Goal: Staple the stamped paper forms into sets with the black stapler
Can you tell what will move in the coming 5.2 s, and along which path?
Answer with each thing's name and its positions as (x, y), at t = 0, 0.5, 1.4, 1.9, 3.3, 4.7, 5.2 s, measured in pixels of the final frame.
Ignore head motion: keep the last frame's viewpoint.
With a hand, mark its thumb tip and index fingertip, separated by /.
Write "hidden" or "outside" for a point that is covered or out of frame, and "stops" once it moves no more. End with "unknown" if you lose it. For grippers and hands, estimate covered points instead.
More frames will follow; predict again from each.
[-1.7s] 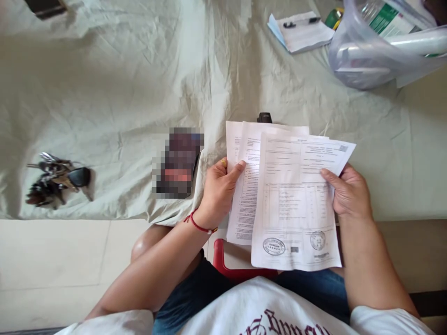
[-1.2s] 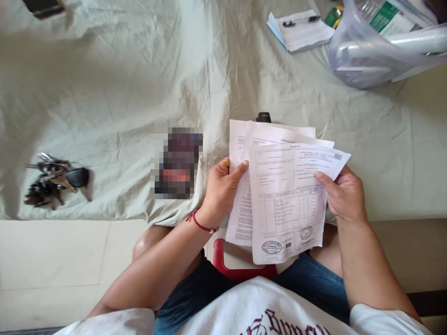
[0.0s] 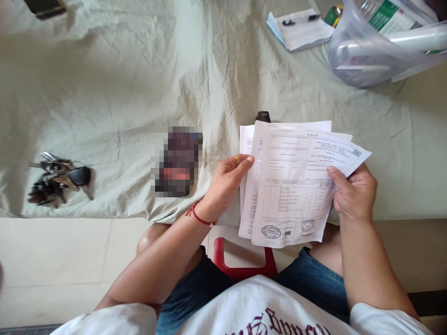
stack of stamped paper forms: (295, 184) (292, 183) (307, 182) (290, 191) (298, 181) (299, 181) (293, 182)
left hand: (260, 156)/(258, 167) (264, 154)/(249, 164) (261, 151)/(247, 154) (260, 150)/(250, 156) (245, 156)/(235, 134) (245, 155)/(237, 156) (244, 162)/(252, 161)

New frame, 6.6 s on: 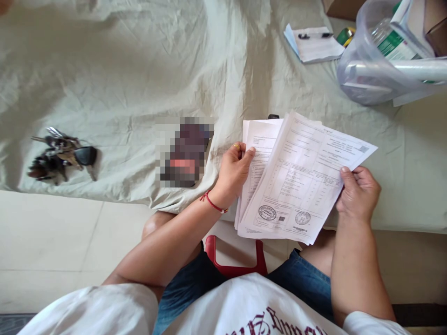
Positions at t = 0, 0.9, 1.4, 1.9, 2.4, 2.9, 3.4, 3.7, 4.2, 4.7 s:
stack of stamped paper forms: (299, 178) (308, 182) (302, 187) (299, 179) (296, 179) (300, 178) (301, 182) (291, 178) (287, 180) (295, 177)
left hand: (254, 147)/(247, 156) (256, 152)/(249, 155) (254, 150)/(247, 153) (254, 151)/(253, 144) (260, 151)/(256, 158) (252, 149)/(249, 147) (257, 151)/(252, 149) (256, 151)/(252, 152) (257, 149)/(252, 153) (258, 145)/(248, 158)
right hand: (340, 164)/(344, 170) (363, 165)/(354, 163) (348, 167)/(350, 167) (344, 162)/(344, 166) (341, 162)/(338, 163) (344, 163)/(346, 167) (348, 162)/(350, 167) (335, 162)/(337, 168) (319, 164)/(329, 166) (330, 161)/(336, 167)

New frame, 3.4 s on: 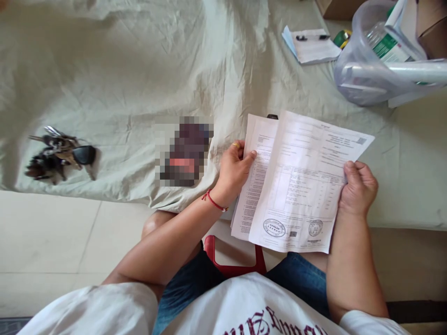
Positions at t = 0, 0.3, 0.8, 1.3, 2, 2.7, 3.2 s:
stack of stamped paper forms: (299, 181) (290, 177) (286, 179) (294, 176) (287, 183) (278, 178) (293, 162)
left hand: (256, 150)/(251, 148) (255, 150)/(251, 151) (256, 149)/(251, 152) (256, 145)/(247, 157) (253, 142)/(260, 151) (259, 149)/(259, 145) (266, 137)/(261, 128)
right hand: (344, 161)/(346, 166) (332, 161)/(334, 167) (317, 162)/(327, 165) (327, 160)/(333, 166) (318, 159)/(326, 166) (314, 159)/(323, 154) (303, 178)/(302, 166)

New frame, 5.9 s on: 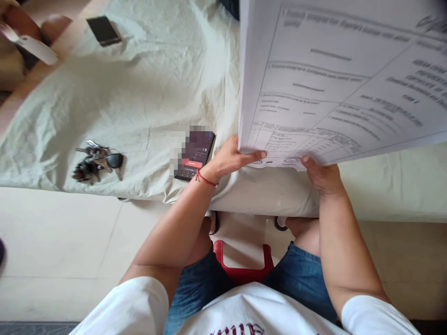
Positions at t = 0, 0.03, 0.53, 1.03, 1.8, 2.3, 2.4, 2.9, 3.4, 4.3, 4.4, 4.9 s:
stack of stamped paper forms: (325, 88) (331, 88) (337, 99) (331, 95) (293, 148) (293, 196) (291, 202) (287, 198) (270, 207) (277, 195) (278, 196) (280, 192)
left hand: (271, 161)/(267, 148) (273, 163)/(268, 150) (280, 171)/(274, 162) (276, 166)/(275, 153) (262, 126)/(257, 143) (268, 161)/(268, 172) (266, 157)/(264, 168) (275, 154)/(275, 169) (286, 160)/(279, 169) (276, 144)/(274, 160) (272, 145)/(271, 159) (269, 151)/(269, 162)
right hand: (298, 155)/(302, 136) (296, 157)/(301, 136) (303, 159)/(311, 137) (302, 159)/(306, 140) (298, 179)/(291, 172) (316, 162)/(307, 168) (312, 165)/(303, 170) (309, 165)/(302, 167) (272, 159)/(255, 152) (282, 146)/(292, 158) (283, 143)/(293, 156) (284, 147)/(287, 156)

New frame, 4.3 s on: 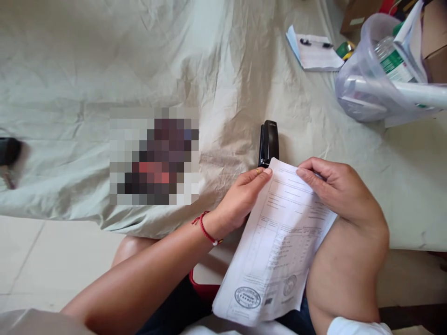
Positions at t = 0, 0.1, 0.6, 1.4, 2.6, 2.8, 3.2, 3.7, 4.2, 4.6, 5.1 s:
stack of stamped paper forms: (276, 240) (277, 242) (278, 228) (277, 230) (269, 238) (270, 235) (266, 238) (266, 237) (267, 238) (271, 241) (272, 243)
left hand: (285, 169)/(277, 185) (279, 168)/(273, 183) (269, 170)/(268, 184) (271, 171)/(265, 185) (258, 176)/(262, 186) (253, 174)/(254, 187) (250, 175)/(247, 184) (254, 176)/(245, 185) (255, 177)/(248, 188) stops
right hand: (291, 169)/(298, 184) (293, 168)/(300, 181) (290, 167)/(290, 178) (287, 168)/(275, 162) (278, 167)/(284, 178) (282, 165)/(284, 175) (285, 159)/(280, 157) (276, 163)/(260, 147) (275, 175)/(260, 141) stops

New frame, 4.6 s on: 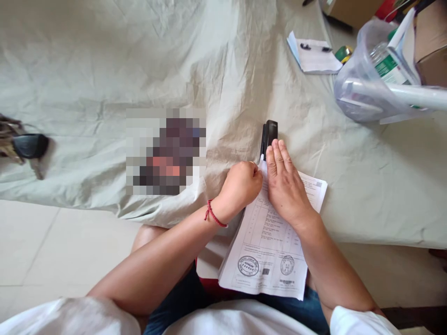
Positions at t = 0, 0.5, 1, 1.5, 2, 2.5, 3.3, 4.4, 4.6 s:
stack of stamped paper forms: (272, 231) (274, 233) (269, 235) (280, 210) (298, 180) (313, 156) (294, 159) (291, 154) (292, 159)
left hand: (255, 176)/(253, 181) (255, 175)/(253, 181) (258, 176)/(256, 182) (279, 178)/(267, 177) (277, 144)/(268, 152) (290, 160)/(280, 170) (259, 153)/(256, 156) (271, 148)/(260, 145) (262, 140)/(257, 148)
right hand: (274, 172)/(265, 140) (273, 172)/(264, 141) (289, 166)/(275, 144) (315, 170)/(299, 172) (347, 151)/(351, 145) (357, 142)/(357, 142) (325, 152)/(329, 156) (314, 154)/(324, 151) (320, 156)/(332, 149)

